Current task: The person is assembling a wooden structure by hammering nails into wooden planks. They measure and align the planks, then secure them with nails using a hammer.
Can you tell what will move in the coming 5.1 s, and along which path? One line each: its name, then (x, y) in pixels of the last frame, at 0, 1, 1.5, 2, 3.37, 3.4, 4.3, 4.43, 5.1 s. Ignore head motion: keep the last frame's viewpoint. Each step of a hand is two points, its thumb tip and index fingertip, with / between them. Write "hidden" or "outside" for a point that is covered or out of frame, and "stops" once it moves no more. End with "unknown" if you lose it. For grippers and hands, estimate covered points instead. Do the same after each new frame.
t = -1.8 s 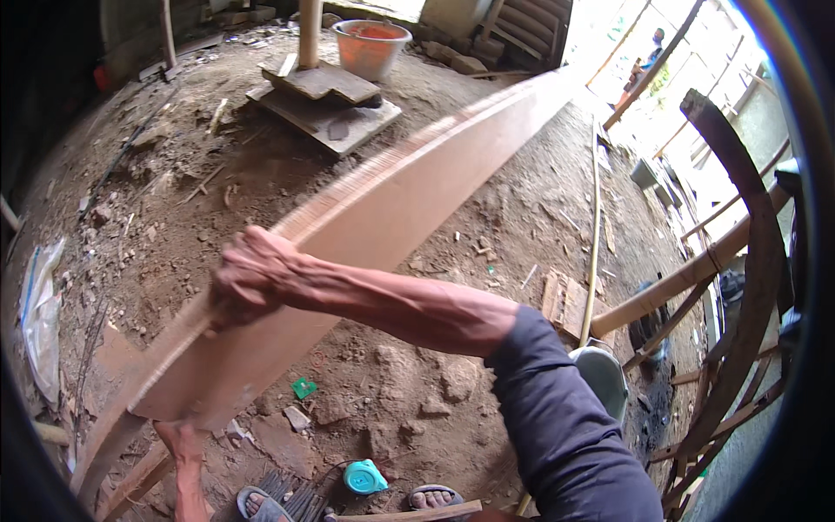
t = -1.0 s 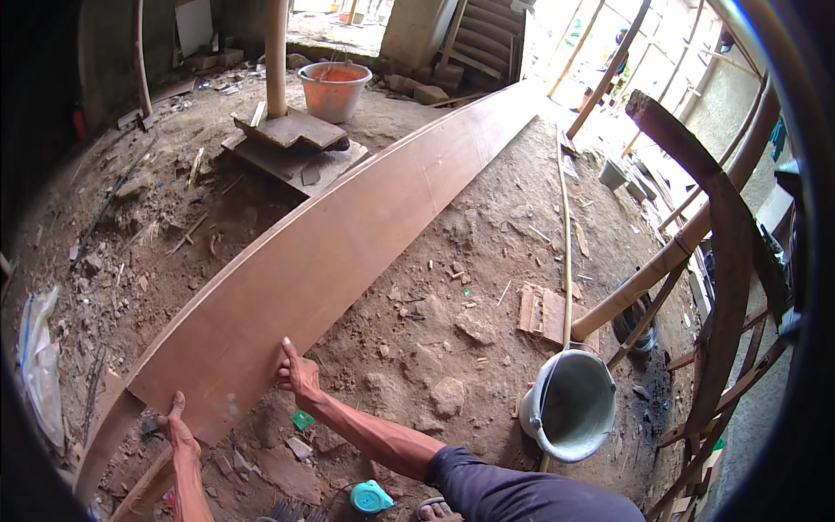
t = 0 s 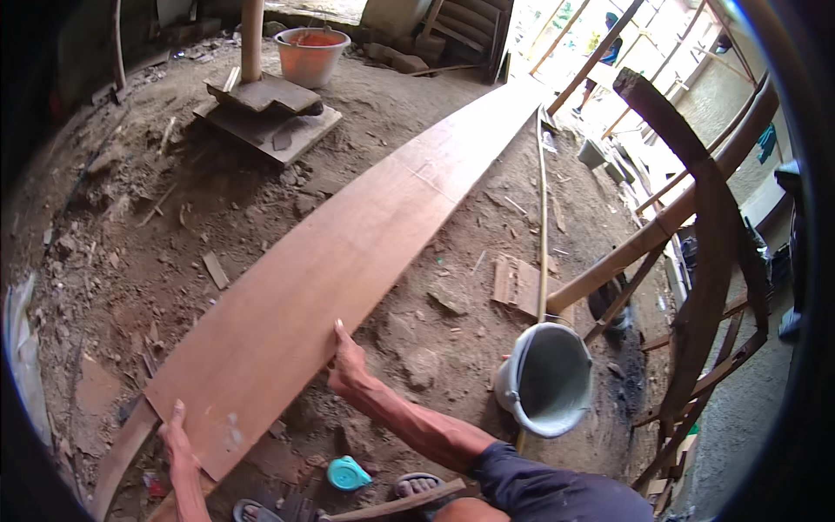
long plywood panel on timber battens: (365, 235) (260, 367) (260, 367) (260, 367) (260, 367) (260, 367) (255, 352) (251, 354) (257, 346)
short plywood panel: hidden hidden hidden outside (142, 494) (142, 493) (138, 494) (139, 489) (141, 487)
wooden-handled hammer: (394, 505) (362, 506) (371, 505) stops
right hand: (340, 323)/(332, 333) (382, 502)/(367, 487) (366, 503)/(352, 488) outside (241, 477)/(244, 462) (249, 483)/(251, 469) (242, 471)/(221, 467) (244, 471)/(225, 462) (246, 471)/(223, 460)

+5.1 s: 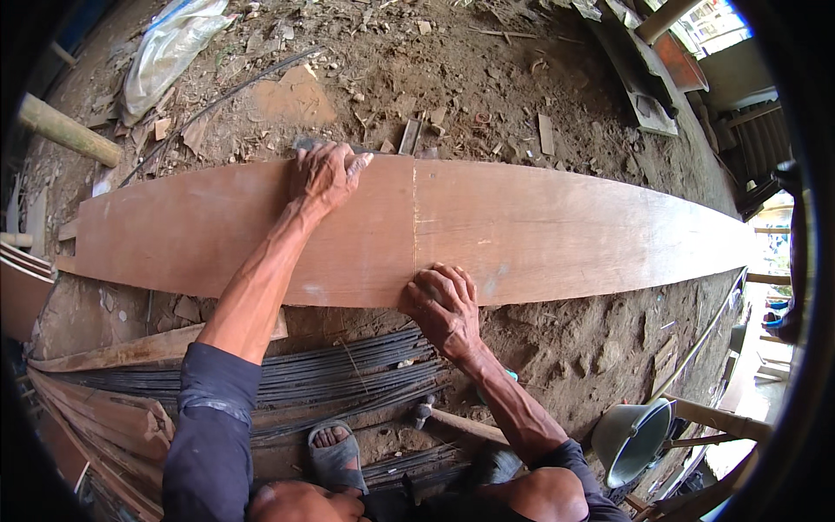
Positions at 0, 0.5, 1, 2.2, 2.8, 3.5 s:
short plywood panel: (248, 231) (239, 230) (247, 236) (191, 220) (233, 233) (248, 236)
wooden-handled hammer: (465, 425) (465, 425) (465, 425) (441, 381) (367, 372) (383, 367)
left hand: (367, 159)/(346, 163) (365, 165)/(348, 172) (357, 154)/(347, 148) (379, 241)/(380, 210) (299, 287)/(289, 253) (264, 309)/(241, 334)
right hand: (413, 313)/(412, 287) (414, 318)/(411, 296) (444, 395)/(445, 372) (422, 388)/(406, 373) (367, 369)/(367, 350) (302, 191)/(326, 184)

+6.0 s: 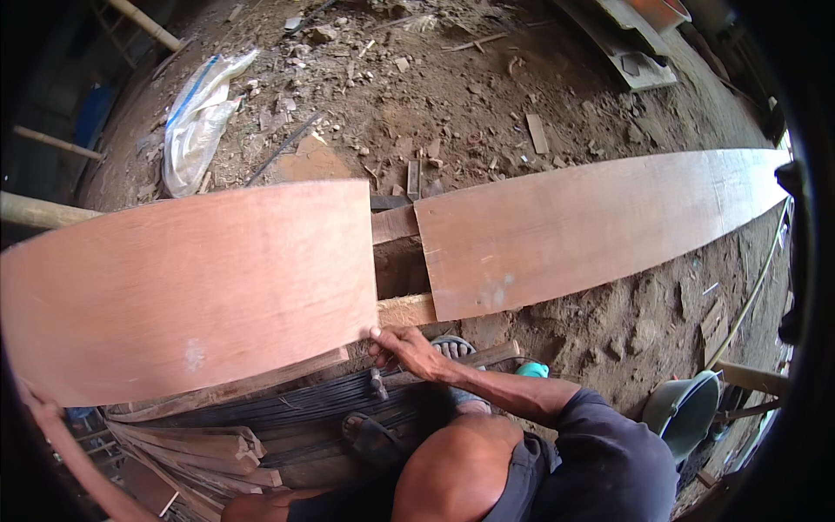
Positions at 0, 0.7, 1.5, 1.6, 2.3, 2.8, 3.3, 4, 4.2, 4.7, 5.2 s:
short plywood panel: (202, 290) (302, 295) (312, 282) (312, 283) (316, 290) (286, 294) (270, 286) (270, 293) (276, 293) (297, 287) (297, 286)
right hand: (374, 331)/(375, 351) (426, 321)/(420, 339) (429, 323)/(424, 342) (428, 322)/(424, 342) (429, 322)/(427, 340) (452, 323)/(451, 340) (438, 320)/(439, 327) (379, 224)/(389, 203) (384, 223)/(394, 201) (372, 225)/(395, 207) (379, 219)/(406, 205)

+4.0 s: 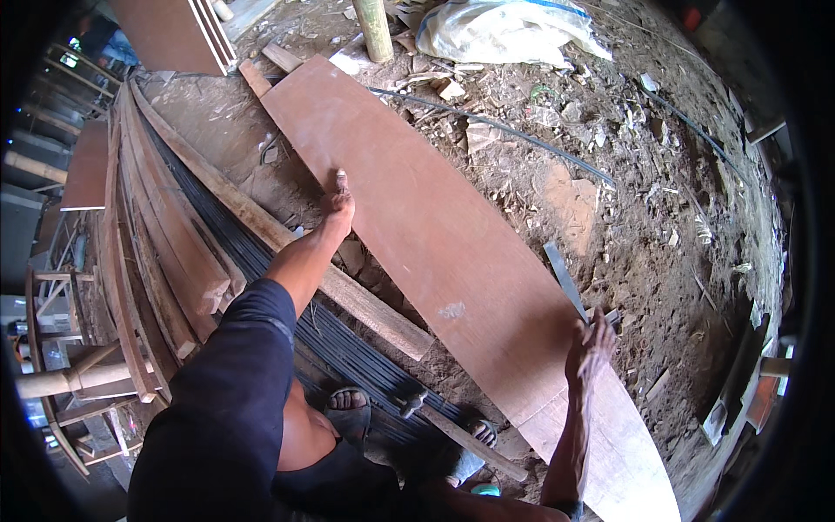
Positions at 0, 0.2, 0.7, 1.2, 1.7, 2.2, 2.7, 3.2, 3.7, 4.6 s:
short plywood panel: (424, 228) (427, 234) (478, 286) (493, 297) (492, 296) (491, 292) (516, 295) (529, 291) (488, 285) (519, 328)
left hand: (343, 173)/(329, 192) (346, 174)/(333, 199) (431, 284)/(427, 291) (449, 301)/(440, 311) (444, 299)/(436, 312) (437, 299)/(428, 303) (431, 313)/(414, 305) (427, 315)/(411, 310) (442, 308)/(426, 294) (487, 356)/(471, 351)
right hand: (572, 330)/(587, 323) (563, 321)/(581, 316) (562, 317)/(578, 321) (569, 319)/(582, 326) (569, 320)/(572, 337) (583, 322)/(583, 335) (572, 357)/(579, 357) (574, 359)/(581, 348) (512, 388)/(551, 352) (561, 386)/(587, 372)

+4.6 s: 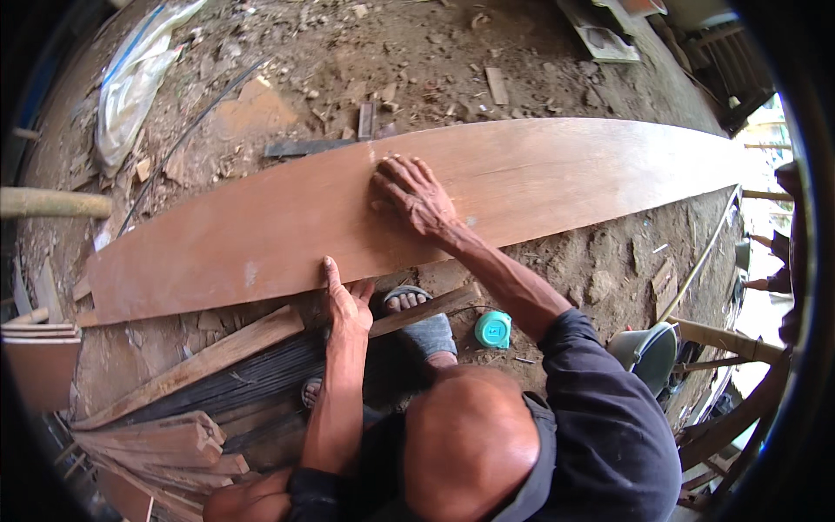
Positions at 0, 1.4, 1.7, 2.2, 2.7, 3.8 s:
short plywood panel: (248, 238) (256, 239) (272, 227) (264, 229) (256, 236) (248, 234)
left hand: (327, 259)/(333, 265) (330, 230)/(334, 229) (312, 229)/(315, 232) (305, 231)/(312, 234) (306, 233)/(314, 235) (434, 283)/(435, 280)
right hand: (377, 205)/(385, 168) (664, 364)/(662, 363) (630, 356)/(632, 357) (597, 342)/(593, 344) (646, 362)/(644, 357) (486, 340)/(477, 316)

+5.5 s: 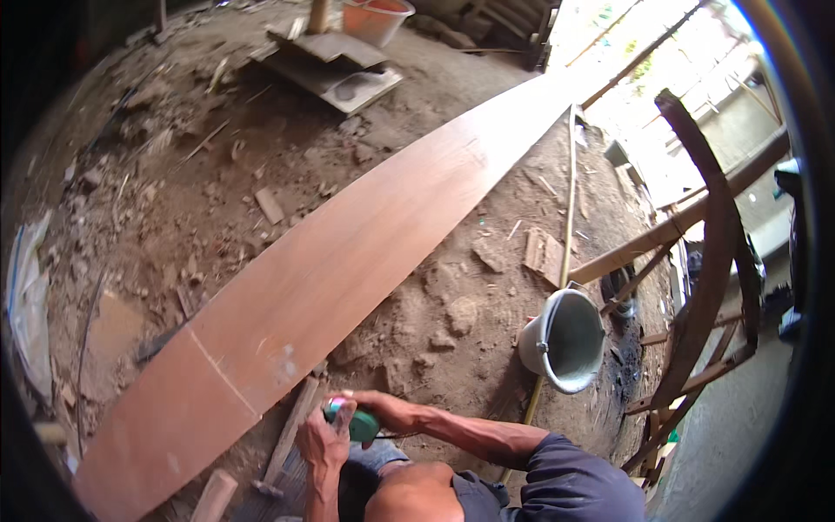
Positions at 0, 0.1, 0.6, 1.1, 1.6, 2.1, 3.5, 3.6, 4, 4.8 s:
turquoise tape measure: (352, 420) (351, 417) (336, 394) (344, 414) (343, 417) (341, 418) (345, 432) stops
left hand: (353, 406)/(334, 409) (347, 398)/(331, 402) (314, 383)/(324, 375) (234, 319)/(233, 317) (227, 290)/(224, 288) (225, 290)/(225, 287) (188, 349)/(178, 343) stops
right hand: (340, 398)/(321, 403) (343, 389)/(323, 393) (327, 399)/(326, 362) (346, 423)/(341, 397) (336, 420)/(341, 401) (330, 424)/(339, 404) (337, 442)/(337, 421) stops

